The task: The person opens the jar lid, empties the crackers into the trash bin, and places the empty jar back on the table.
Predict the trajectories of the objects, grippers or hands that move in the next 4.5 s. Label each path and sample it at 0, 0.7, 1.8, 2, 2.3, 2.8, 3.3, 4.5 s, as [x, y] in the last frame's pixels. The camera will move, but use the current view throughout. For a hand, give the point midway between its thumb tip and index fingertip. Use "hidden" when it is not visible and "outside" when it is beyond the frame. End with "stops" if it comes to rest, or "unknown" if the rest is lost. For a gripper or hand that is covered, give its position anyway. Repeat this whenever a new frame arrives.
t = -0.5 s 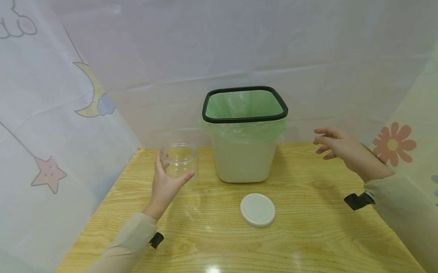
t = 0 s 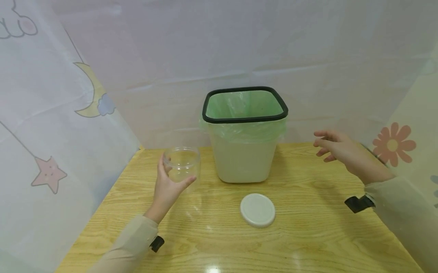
clear plastic jar: [182, 168] [188, 173] [195, 180] [196, 182] [199, 183] [201, 186] [200, 187] [193, 198]
right hand: [320, 135] [319, 139] [319, 142] [318, 142] [319, 143] [320, 144] [320, 145] [319, 149]

